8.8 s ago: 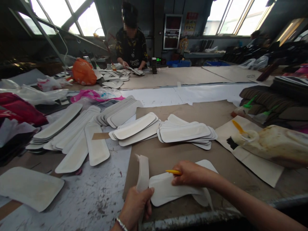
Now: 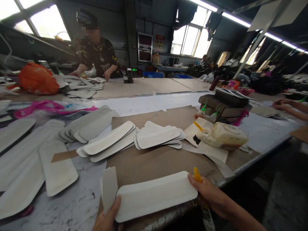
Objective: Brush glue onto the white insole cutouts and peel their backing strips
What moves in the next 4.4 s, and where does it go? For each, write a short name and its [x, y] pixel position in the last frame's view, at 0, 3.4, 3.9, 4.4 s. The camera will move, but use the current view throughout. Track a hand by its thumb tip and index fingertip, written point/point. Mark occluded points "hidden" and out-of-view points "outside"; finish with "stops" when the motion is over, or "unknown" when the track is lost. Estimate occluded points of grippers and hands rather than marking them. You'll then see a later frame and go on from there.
yellow-handled glue brush: [199, 178] [182, 160] [187, 177] [190, 177]
white insole cutout: [156, 195] [153, 192] [163, 176] [154, 188]
bunch of white backing strips: [109, 189] hidden hidden [94, 200]
right hand: [188, 174]/[194, 192] [173, 155]/[171, 155] [184, 171]/[181, 172] [183, 170]/[179, 171]

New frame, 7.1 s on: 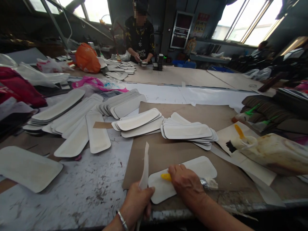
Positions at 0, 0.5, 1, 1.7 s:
yellow-handled glue brush: [188, 180] [217, 164] [220, 169] [203, 167]
white insole cutout: [182, 178] [179, 179] [180, 178] [175, 178]
bunch of white backing strips: [145, 173] [145, 172] [129, 168] [144, 179]
left hand: [152, 187]/[156, 191] [156, 184]/[153, 193] [150, 172]/[147, 176] [154, 174]/[158, 176]
right hand: [175, 170]/[173, 175] [206, 155]/[205, 159] [205, 157]/[204, 161] [192, 158]/[191, 161]

